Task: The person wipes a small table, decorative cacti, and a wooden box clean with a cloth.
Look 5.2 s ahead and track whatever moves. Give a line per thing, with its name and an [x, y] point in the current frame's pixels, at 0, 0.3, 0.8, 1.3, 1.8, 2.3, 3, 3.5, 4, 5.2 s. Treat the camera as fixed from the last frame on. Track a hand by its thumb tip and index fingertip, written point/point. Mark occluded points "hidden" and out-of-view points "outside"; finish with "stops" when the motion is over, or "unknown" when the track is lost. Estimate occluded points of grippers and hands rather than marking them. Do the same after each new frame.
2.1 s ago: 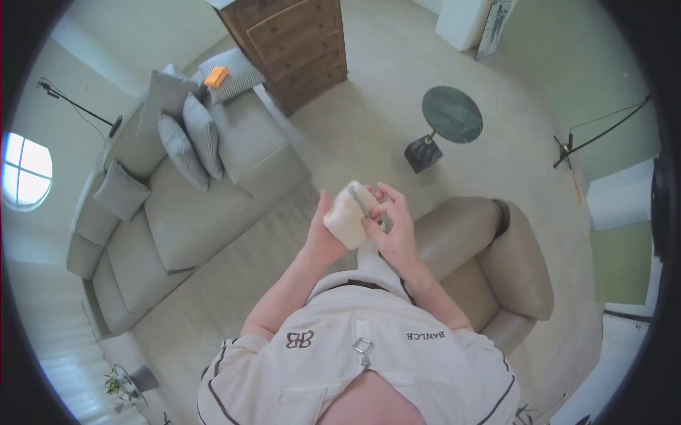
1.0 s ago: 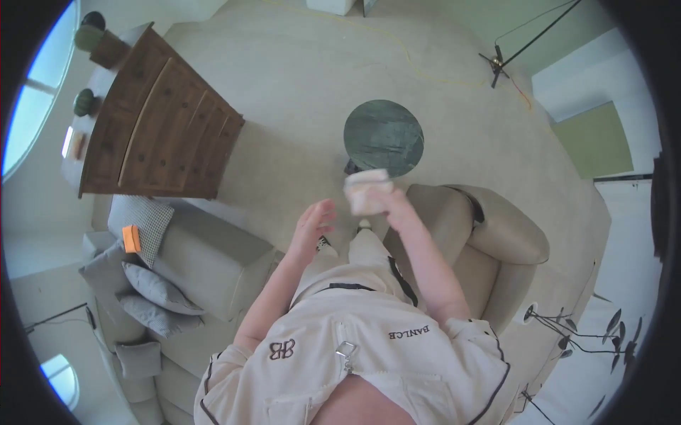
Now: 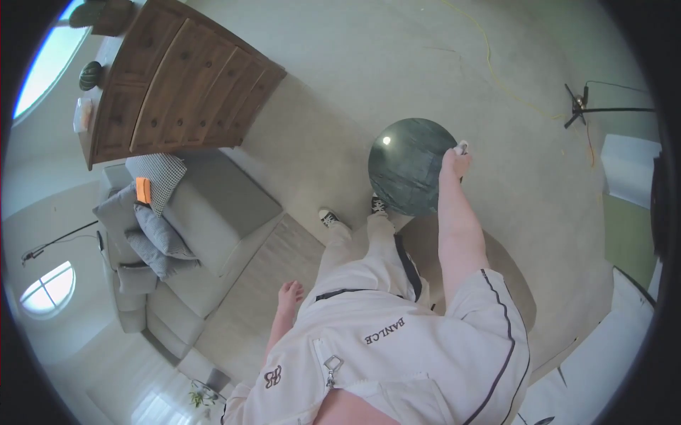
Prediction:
folded cream cloth with gray stripe: [461, 150] [442, 128] [397, 125] [374, 160] [400, 199] [446, 189] [450, 148] [409, 129] [386, 149] [450, 164]
left hand: [297, 280]/[298, 281] [296, 278]/[298, 279] [297, 282]/[299, 283] [298, 278]/[300, 278] [300, 276]/[301, 276] [305, 270]/[305, 269] [308, 275]/[309, 276] [306, 284]/[308, 284] [312, 284]/[314, 284] [311, 280]/[312, 281]
right hand: [453, 152]/[461, 154] [440, 137]/[445, 130] [404, 134]/[397, 124] [380, 166]/[373, 163] [405, 212]/[398, 204] [447, 201]/[442, 191] [449, 154]/[453, 151] [411, 138]/[409, 130] [390, 164]/[382, 155] [431, 168]/[451, 157]

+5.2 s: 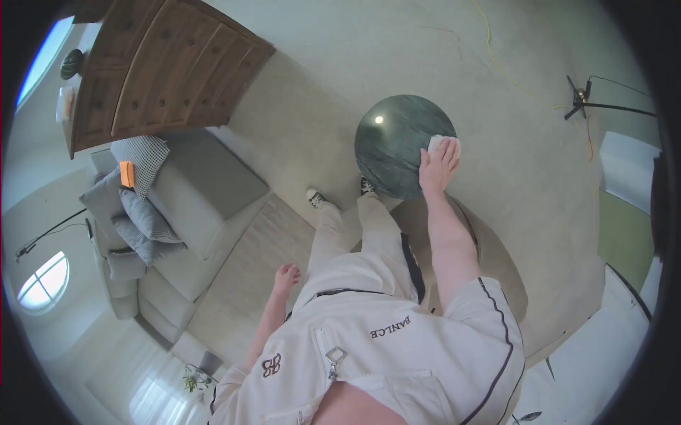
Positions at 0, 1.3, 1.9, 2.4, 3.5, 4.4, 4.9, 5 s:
folded cream cloth with gray stripe: [444, 147] [404, 99] [354, 138] [368, 112] [453, 161] [374, 178] [376, 180] [382, 188]
left hand: [293, 264]/[295, 265] [293, 269]/[296, 271] [286, 265]/[289, 267] [286, 273]/[288, 274] [286, 261]/[288, 262] [265, 261]/[270, 261] [268, 266]/[272, 266] [272, 264]/[275, 265]
right hand: [423, 149]/[446, 139] [389, 104]/[406, 91] [352, 150]/[346, 135] [360, 117]/[365, 107] [450, 152]/[458, 158] [383, 180]/[378, 171] [387, 182]/[383, 173] [390, 191]/[391, 187]

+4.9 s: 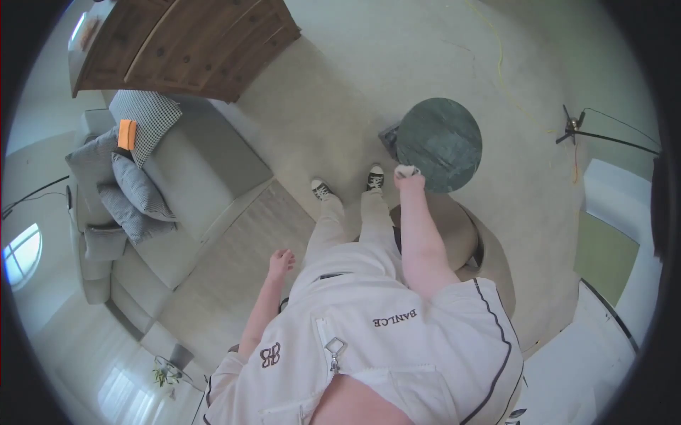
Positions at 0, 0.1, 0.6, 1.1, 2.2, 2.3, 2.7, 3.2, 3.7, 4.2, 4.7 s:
folded cream cloth with gray stripe: [406, 172] [413, 180] [473, 174] [472, 121] [398, 201] [384, 185] [303, 181] [210, 213] [195, 204] [158, 118] [165, 74]
left hand: [288, 249]/[290, 250] [293, 248]/[294, 249] [308, 243]/[309, 245] [324, 247]/[323, 250] [307, 230]/[308, 232] [306, 212]/[307, 216] [299, 191]/[304, 164] [194, 220]/[201, 192] [169, 231]/[150, 204] [135, 124]/[168, 96] [156, 82]/[180, 63]
right hand: [419, 174]/[413, 167] [421, 183]/[421, 180] [476, 171]/[472, 176] [474, 120]/[474, 116] [402, 197]/[394, 198] [392, 191]/[378, 182] [326, 172]/[307, 177] [244, 187]/[256, 136] [204, 205]/[208, 187] [170, 78]/[176, 98] [167, 53]/[163, 51]

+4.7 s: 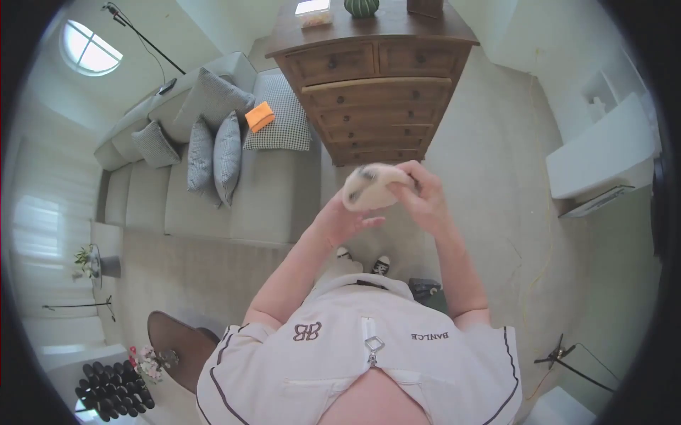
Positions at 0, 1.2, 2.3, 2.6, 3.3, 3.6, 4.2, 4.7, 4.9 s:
folded cream cloth with gray stripe: [375, 187] [325, 147] [368, 15] outside outside outside outside [211, 95] [177, 152]
round green ceramic cactus: [362, 5] [362, 5] [362, 5] [362, 5] outside [353, 3] [289, 47] [205, 133] [181, 189]
left hand: [365, 184]/[380, 180] [320, 160]/[331, 137] [345, 14]/[341, 12] [346, 2]/[344, 7] outside outside [291, 41]/[269, 39] [203, 144]/[187, 130] [182, 200]/[157, 192]
right hand: [391, 185]/[389, 179] [336, 147]/[334, 141] [363, 12]/[365, 12] outside outside outside [316, 0]/outside [206, 103]/[196, 89] [177, 158]/[165, 144]

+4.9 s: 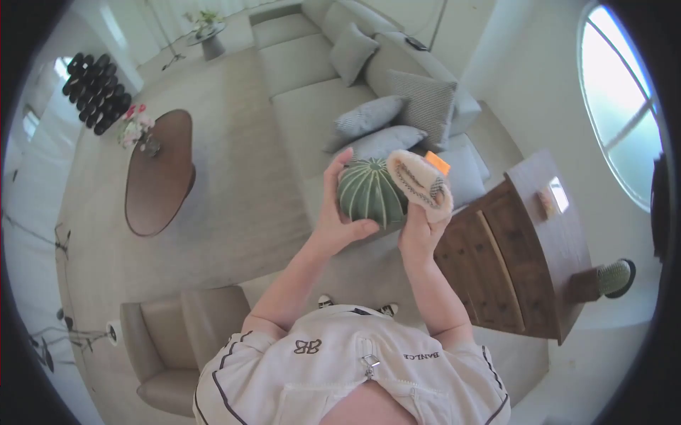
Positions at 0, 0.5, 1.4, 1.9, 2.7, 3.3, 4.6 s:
folded cream cloth with gray stripe: [420, 185] [218, 170] [164, 157] [107, 163] [93, 217] [70, 172] [49, 210]
round green ceramic cactus: [372, 194] [210, 190] [154, 163] [115, 194] [81, 215] [71, 190] [58, 220]
left hand: [374, 226]/[349, 149] [210, 209]/[191, 167] [143, 168]/[149, 159] [101, 205]/[110, 188] [73, 225]/[79, 212] [61, 195]/[65, 194] [52, 228]/[57, 218]
right hand: [413, 188]/[423, 161] [221, 171]/[214, 153] [166, 165]/[155, 151] [107, 162]/[107, 166] [95, 215]/[88, 216] [69, 175]/[68, 172] [50, 209]/[48, 209]

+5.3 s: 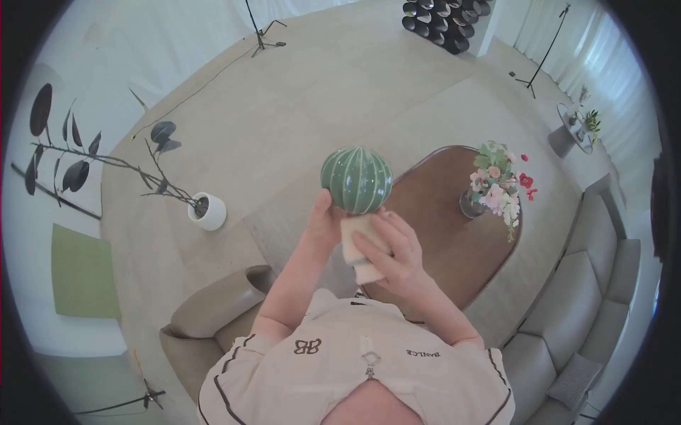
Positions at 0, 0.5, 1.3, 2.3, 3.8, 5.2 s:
folded cream cloth with gray stripe: [364, 246] [373, 166] [340, 126] [338, 182] [358, 180] [382, 177]
round green ceramic cactus: [356, 181] [345, 154] [329, 118] [362, 143] [372, 139] [390, 155]
left hand: [323, 187]/[371, 172] [316, 153]/[357, 139] [303, 106]/[343, 109] [333, 123]/[381, 139] [344, 117]/[395, 134] [365, 153]/[398, 140]
right hand: [366, 252]/[364, 237] [372, 173]/[375, 144] [336, 130]/[348, 111] [329, 188]/[344, 169] [357, 182]/[361, 170] [376, 181]/[392, 162]

